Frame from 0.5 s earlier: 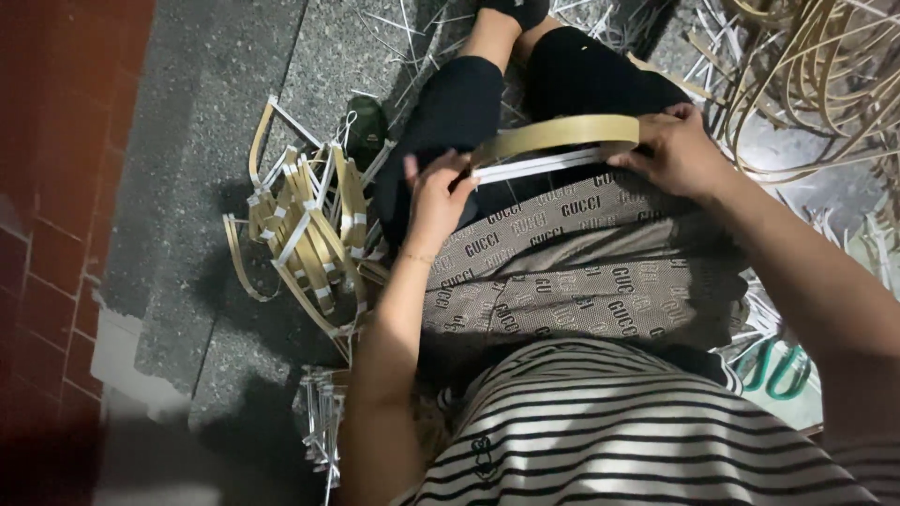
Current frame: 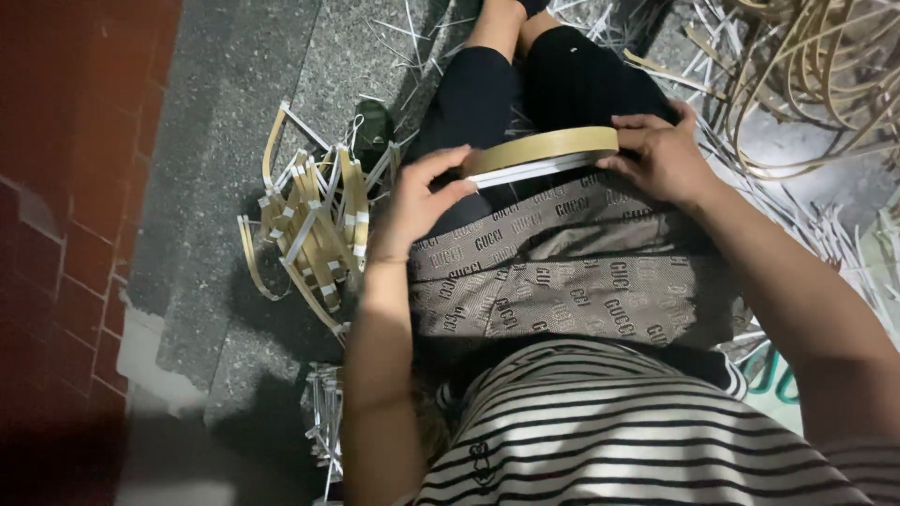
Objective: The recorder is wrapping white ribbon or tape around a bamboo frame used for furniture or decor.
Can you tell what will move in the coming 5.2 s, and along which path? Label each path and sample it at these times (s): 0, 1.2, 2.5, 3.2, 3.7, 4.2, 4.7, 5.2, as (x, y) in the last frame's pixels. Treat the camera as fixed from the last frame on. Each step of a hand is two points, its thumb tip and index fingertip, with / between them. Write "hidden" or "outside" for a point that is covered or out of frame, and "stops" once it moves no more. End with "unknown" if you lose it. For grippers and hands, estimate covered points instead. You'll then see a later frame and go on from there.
curved bamboo frame with white crossbar: (543, 148) (532, 131) (532, 131) (532, 131) (532, 131) (532, 131) (532, 169) (536, 175)
long white ribbon strip: hidden (728, 272) (541, 141) (551, 129) (534, 175) outside (628, 48) (661, 145)
green-handled scissors: (771, 370) (771, 370) (773, 339) (729, 411) stops
left hand: (469, 183)/(471, 156) (711, 268)/(703, 260) (652, 185)/(659, 185) (647, 265)/(625, 276) (203, 324)/(245, 331) (418, 87)/(442, 103) (465, 129)/(478, 170) (516, 198)/(507, 167)
right hand: (605, 169)/(602, 144) (741, 310)/(755, 286) (689, 332)/(712, 281) (702, 258)/(708, 219) outside/(893, 107) outside/(896, 66) (578, 101)/(567, 106) (603, 180)/(617, 151)

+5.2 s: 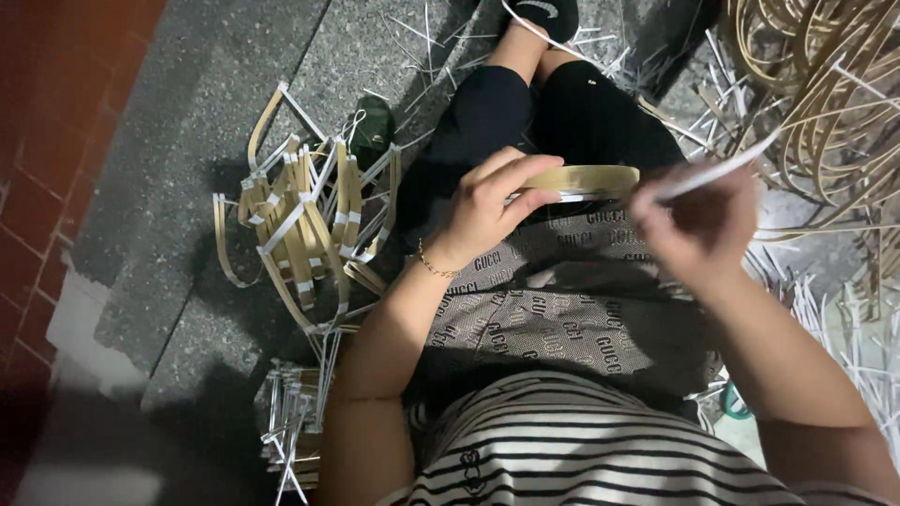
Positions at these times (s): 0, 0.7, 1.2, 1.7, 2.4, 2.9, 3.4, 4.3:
curved bamboo frame with white crossbar: (574, 180) (566, 187) (567, 185) (591, 205) (578, 200) (585, 211) (579, 222) (565, 215)
long white ribbon strip: (717, 169) (669, 279) (667, 260) (580, 101) (654, 153) (560, 168) (501, 135) (467, 161)
left hand: (553, 195)/(554, 162) (555, 204)/(554, 175) (555, 197)/(563, 166) (566, 213)/(569, 192) (565, 210)/(573, 193) (565, 231)/(572, 203) (562, 244)/(567, 216) (553, 228)/(560, 207)
right hand: (650, 192)/(671, 168) (581, 222)/(581, 222) (581, 232)/(586, 226) (575, 143)/(588, 148) (592, 251)/(582, 244) (571, 149)/(588, 164) unknown

